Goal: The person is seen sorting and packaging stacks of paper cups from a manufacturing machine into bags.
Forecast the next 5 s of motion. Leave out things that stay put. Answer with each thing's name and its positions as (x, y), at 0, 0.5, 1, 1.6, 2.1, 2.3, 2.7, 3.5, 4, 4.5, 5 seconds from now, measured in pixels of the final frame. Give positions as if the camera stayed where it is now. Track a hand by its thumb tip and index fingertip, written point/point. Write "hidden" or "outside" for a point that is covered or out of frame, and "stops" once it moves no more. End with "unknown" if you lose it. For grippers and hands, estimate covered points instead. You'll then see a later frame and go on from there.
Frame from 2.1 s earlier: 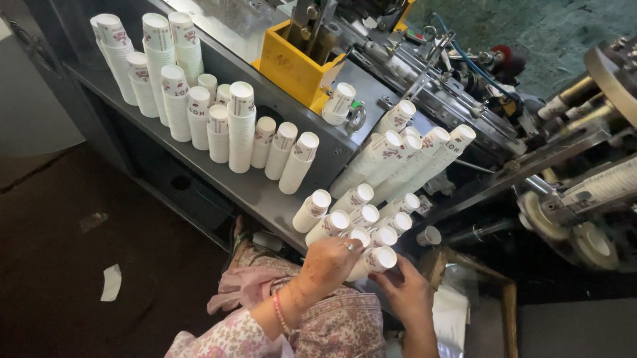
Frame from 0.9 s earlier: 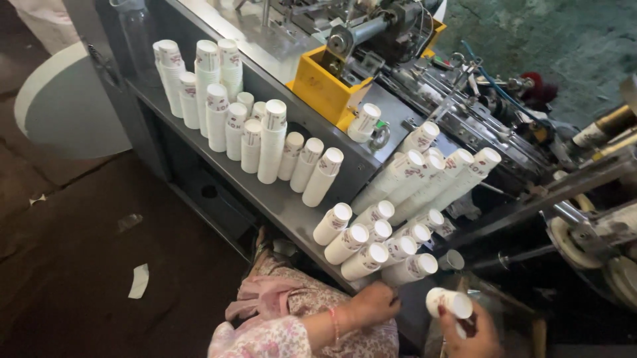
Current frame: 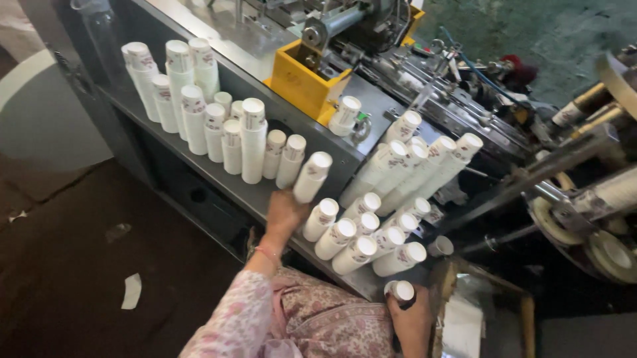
short stack of paper cups: (400, 292) (415, 276) hidden hidden hidden hidden hidden hidden hidden hidden hidden
stack of white paper cups: (312, 178) (372, 282) (384, 269) (381, 264) (412, 266) (461, 283) (380, 276) (371, 269) (371, 269) hidden hidden
tall stack of white paper cups: (253, 142) (253, 142) (253, 142) (253, 142) (253, 142) (253, 142) (253, 142) (255, 157) (414, 303) (403, 259) (408, 258)
left hand: (309, 204)/(299, 195) (360, 304)/(357, 279) (352, 287)/(350, 282) (354, 290)/(368, 274) (370, 290)/(385, 277) (378, 281)/(395, 273) (352, 291)/(355, 284) (264, 197)/(247, 183) (372, 316)/(364, 293) (362, 253)/(360, 252) (364, 267)/(362, 266)
right hand: (390, 295)/(411, 286) (408, 288)/(423, 263) (388, 275)/(405, 252) (388, 277)/(406, 253) (409, 278)/(442, 261) (444, 293)/(473, 278) (375, 288)/(392, 272) (402, 313)/(408, 299) (372, 312)/(382, 283) (383, 278)/(396, 255) (384, 280)/(391, 261)

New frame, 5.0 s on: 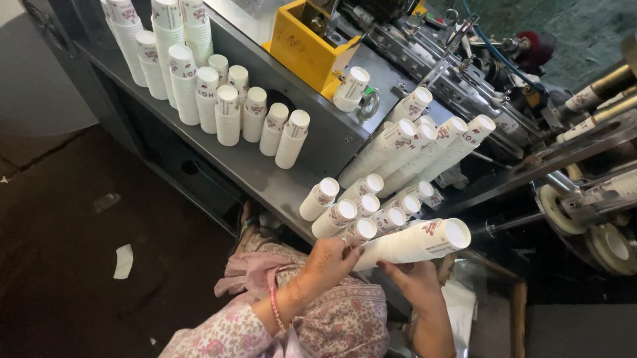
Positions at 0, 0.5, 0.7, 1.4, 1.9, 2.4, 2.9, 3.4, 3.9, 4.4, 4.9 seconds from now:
tall stack of white paper cups: (410, 244) (412, 242) (411, 242) (452, 279) (382, 258) (385, 256) (393, 257) (409, 278) (369, 264) stops
stack of white paper cups: (292, 139) (292, 139) (292, 139) (292, 139) (292, 139) (292, 139) (292, 139) (292, 139) (293, 138) (274, 178) (345, 274)
left hand: (362, 251)/(360, 249) (365, 263)/(363, 271) (364, 261)/(364, 271) (375, 273)/(372, 271) (342, 277)/(342, 276) (364, 265)/(353, 272) (374, 264)/(368, 280) (368, 276)/(355, 277) (295, 159)/(284, 152) (271, 210)/(265, 192) (310, 301)/(322, 269)
right hand: (381, 264)/(389, 244) (379, 263)/(388, 250) (378, 262)/(386, 250) (406, 288)/(417, 271) (359, 275)/(366, 260) (384, 276)/(395, 256) (389, 263)/(411, 246) (399, 284)/(416, 264) (370, 278)/(379, 263) (394, 295)/(392, 282) (356, 274)/(358, 251)

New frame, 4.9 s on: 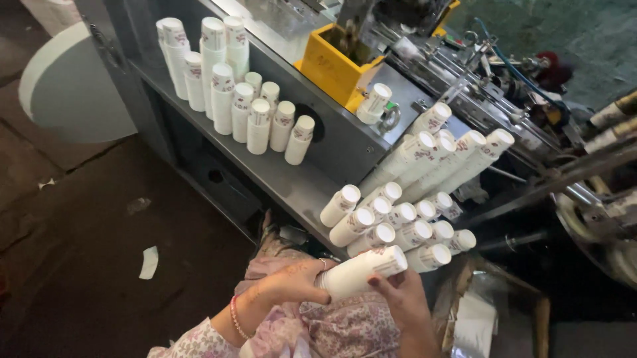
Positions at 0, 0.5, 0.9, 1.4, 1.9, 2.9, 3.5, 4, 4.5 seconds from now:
stack of white paper cups: (362, 272) (367, 280) (364, 268) (318, 254) (349, 275) (390, 279) (327, 250) (395, 282) (417, 307)
left hand: (327, 300)/(339, 271) (355, 288)/(354, 279) (347, 277)/(347, 268) (320, 253)/(318, 248) (346, 279)/(351, 277) (370, 297)/(361, 271) (330, 262)/(323, 250) (377, 317)/(379, 282) (396, 328)/(404, 294)
right hand: (372, 278)/(374, 257) (376, 288)/(386, 261) (387, 269)/(397, 243) (392, 91)/(417, 64) (405, 266)/(394, 226) (408, 292)/(410, 258) (389, 84)/(409, 62) (410, 296)/(404, 264) (393, 322)/(401, 290)

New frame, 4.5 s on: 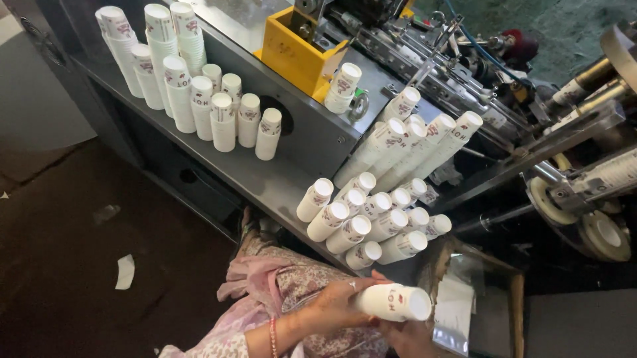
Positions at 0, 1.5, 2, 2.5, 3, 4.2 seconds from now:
stack of white paper cups: (392, 302) (381, 253) (463, 278) (388, 274) (361, 257) hidden
stack of white paper cups: (223, 122) (223, 122) (223, 122) (223, 122) (211, 125) (382, 260)
left hand: (373, 325)/(381, 289) (362, 266)/(357, 275) (373, 277)/(366, 277) (351, 282)/(349, 281) (219, 140)/(207, 139) (352, 283)/(346, 269)
right hand: (372, 318)/(379, 284) (377, 268)/(390, 245) (439, 287)/(451, 270) (377, 286)/(391, 267) (358, 277)/(368, 257) (379, 272)/(396, 246)

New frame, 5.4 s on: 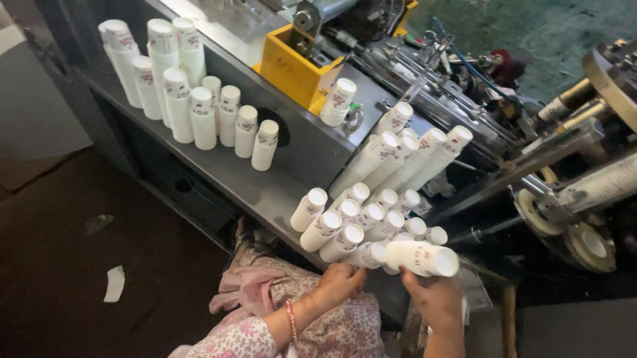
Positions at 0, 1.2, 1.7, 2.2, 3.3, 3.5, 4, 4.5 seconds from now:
stack of white paper cups: (421, 259) (413, 283) (413, 283) (413, 283) hidden hidden hidden hidden
long stack of white paper cups: hidden outside outside (366, 287) (397, 249) (402, 250) (401, 248) (424, 254)
right hand: (401, 273)/(414, 253) outside outside (383, 331)/(390, 305) (382, 261)/(397, 244) (382, 262)/(396, 246) (377, 260)/(387, 248) (392, 258)/(411, 236)

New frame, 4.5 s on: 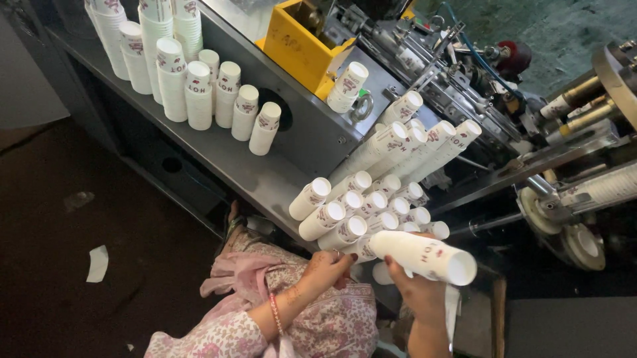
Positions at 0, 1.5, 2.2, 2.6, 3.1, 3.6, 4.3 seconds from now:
long stack of white paper cups: (421, 257) (425, 273) (379, 249) (385, 249) (426, 246) (326, 264) (284, 172)
left hand: (353, 256)/(347, 275) (368, 271)/(368, 270) (345, 267)/(340, 269) (357, 262)/(348, 271) (353, 256)/(349, 273) (315, 290)/(312, 277) (272, 215)/(269, 212)
right hand: (387, 260)/(409, 238) (406, 283)/(415, 274) (362, 264)/(376, 254) (371, 264)/(382, 252) (395, 255)/(407, 242) (372, 310)/(369, 291) (457, 305)/(458, 298)

